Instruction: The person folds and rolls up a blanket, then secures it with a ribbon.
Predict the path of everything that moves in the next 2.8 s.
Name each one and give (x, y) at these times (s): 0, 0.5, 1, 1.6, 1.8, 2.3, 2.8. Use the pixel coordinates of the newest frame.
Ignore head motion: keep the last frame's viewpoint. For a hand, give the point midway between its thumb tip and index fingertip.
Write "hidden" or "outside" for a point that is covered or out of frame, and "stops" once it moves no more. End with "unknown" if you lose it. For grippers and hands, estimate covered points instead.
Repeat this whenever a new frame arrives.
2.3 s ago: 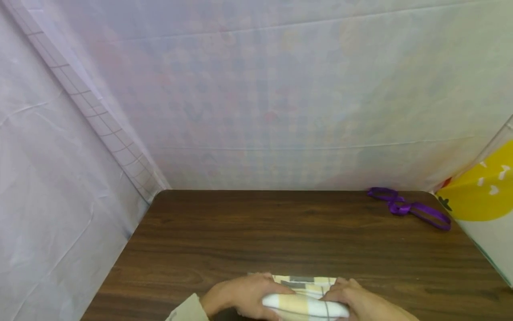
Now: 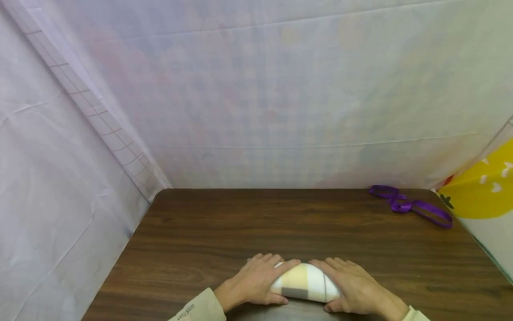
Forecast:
rolled yellow, white and gray plaid blanket: (308, 282) (309, 281) (308, 280) (307, 277) (307, 265) (300, 219) hidden
left hand: (300, 277) (300, 277) (298, 275) (296, 271) (296, 259) (292, 217) unknown
right hand: (321, 279) (322, 280) (323, 278) (327, 275) (326, 264) (320, 220) unknown

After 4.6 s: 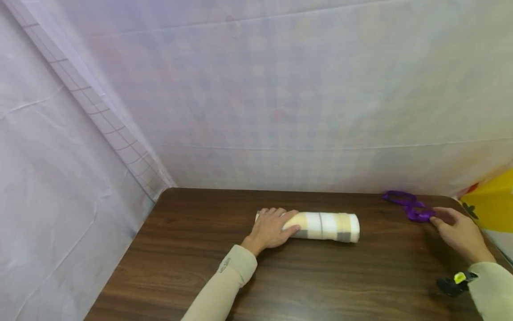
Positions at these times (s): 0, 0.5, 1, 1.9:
purple satin ribbon: (420, 215) (419, 218) (417, 226) hidden
right hand: (435, 211) (434, 223) (426, 230) unknown

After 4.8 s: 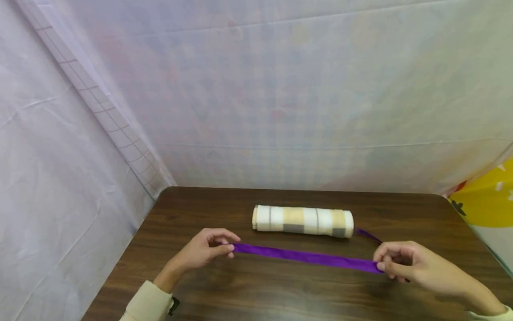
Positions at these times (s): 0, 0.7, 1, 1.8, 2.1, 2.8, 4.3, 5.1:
purple satin ribbon: (321, 259) (309, 257) (300, 255) (302, 257) (302, 275) stops
left hand: (244, 243) (217, 238) (207, 235) (194, 245) (193, 245) (225, 268) (209, 254) (199, 246)
right hand: (386, 263) (404, 265) (410, 266) (423, 261) (420, 266) (410, 271) (420, 273) (421, 267)

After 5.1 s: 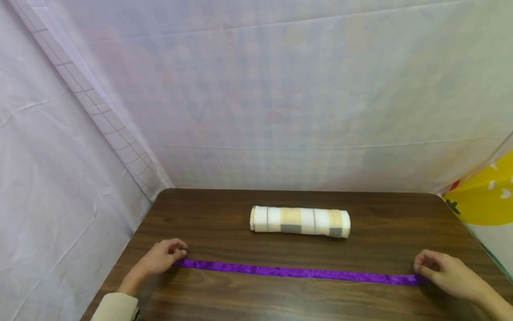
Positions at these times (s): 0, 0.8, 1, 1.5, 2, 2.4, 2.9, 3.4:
left hand: (197, 247) (249, 216) (265, 211) (291, 212) (289, 217) (290, 217) (286, 214) unknown
right hand: (417, 265) (359, 226) (343, 220) (324, 219) (325, 218) (328, 220) (331, 223) unknown

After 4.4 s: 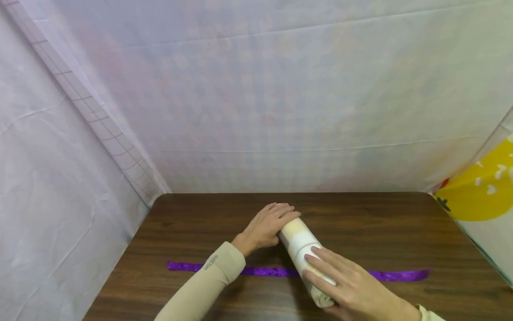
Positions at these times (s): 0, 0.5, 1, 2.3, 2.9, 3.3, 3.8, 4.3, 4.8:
rolled yellow, white and gray plaid blanket: (303, 249) (307, 260) (306, 264) stops
left hand: (296, 223) (308, 231) (308, 236) (307, 241) (295, 229) (267, 233) (234, 254) (223, 262) (223, 264)
right hand: (318, 287) (309, 303) (305, 309) outside (309, 305) (355, 264) (389, 261) (396, 270) (401, 269)

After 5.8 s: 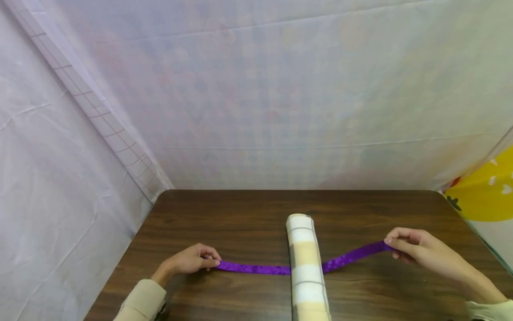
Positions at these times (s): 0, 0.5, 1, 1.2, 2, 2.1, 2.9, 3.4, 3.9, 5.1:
purple satin ribbon: (289, 271) (288, 271) (288, 270) (274, 269) (305, 265) (305, 265) (285, 271) (304, 263) stops
left hand: (229, 261) (229, 261) (229, 261) (229, 261) (228, 261) (228, 260) (229, 261) (228, 260) (245, 232) (349, 235)
right hand: (392, 243) (342, 234) (296, 256) (286, 269) (270, 283) (269, 282) (297, 283) (290, 295) (291, 293) (288, 302)

